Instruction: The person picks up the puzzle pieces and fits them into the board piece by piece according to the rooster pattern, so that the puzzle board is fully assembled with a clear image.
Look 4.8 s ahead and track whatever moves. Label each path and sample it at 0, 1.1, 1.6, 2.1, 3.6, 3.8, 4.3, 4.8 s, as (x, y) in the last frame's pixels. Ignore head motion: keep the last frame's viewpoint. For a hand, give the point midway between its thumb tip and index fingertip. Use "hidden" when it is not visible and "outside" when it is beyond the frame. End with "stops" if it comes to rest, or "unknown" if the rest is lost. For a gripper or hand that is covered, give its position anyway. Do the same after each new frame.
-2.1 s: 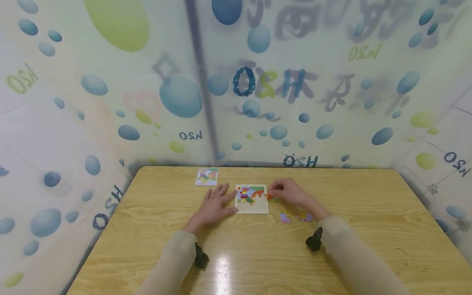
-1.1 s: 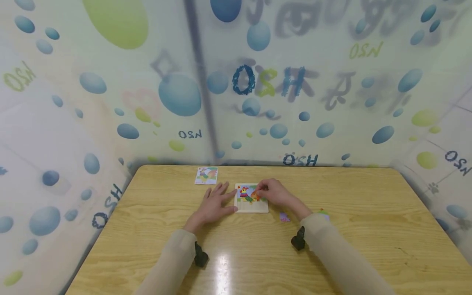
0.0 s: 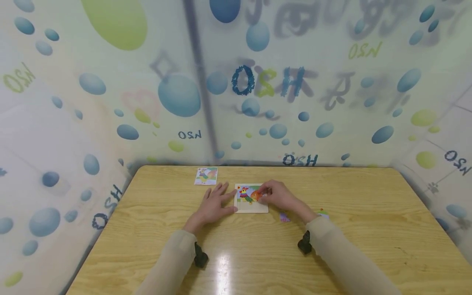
lavender puzzle piece: (284, 217) (284, 217) (284, 217) (284, 217) (261, 203) (253, 202) (243, 204) (241, 204)
right hand: (254, 197) (259, 197) (278, 205) (281, 213) (258, 198) (251, 198) (240, 200) (239, 201)

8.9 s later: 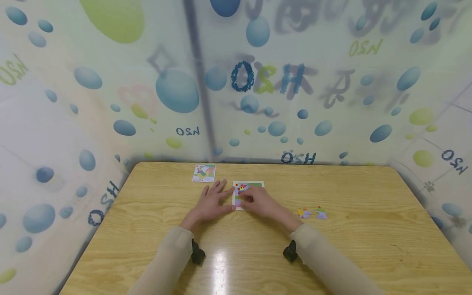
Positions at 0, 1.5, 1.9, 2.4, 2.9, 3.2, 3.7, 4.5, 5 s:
yellow and purple puzzle piece: (304, 213) (304, 212) (303, 212) (297, 211) (289, 213) (278, 208) (260, 203) (247, 202) (247, 203)
right hand: (236, 201) (297, 212) (296, 213) (292, 211) (283, 209) (273, 204) (256, 200) (244, 200) (243, 201)

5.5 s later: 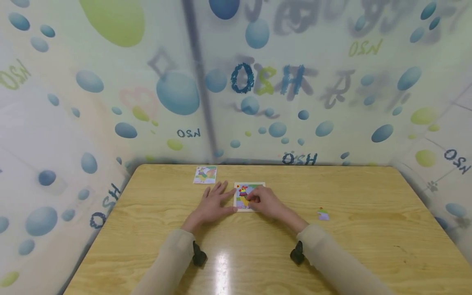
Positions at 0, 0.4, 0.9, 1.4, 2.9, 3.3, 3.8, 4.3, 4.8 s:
green and purple puzzle piece: (323, 215) (323, 215) (323, 215) (323, 215) (323, 214) (323, 213) (321, 213) (305, 210) (282, 210)
right hand: (244, 203) (243, 204) (245, 205) (258, 198) (316, 211) (317, 213) (314, 212) (301, 205) (278, 205)

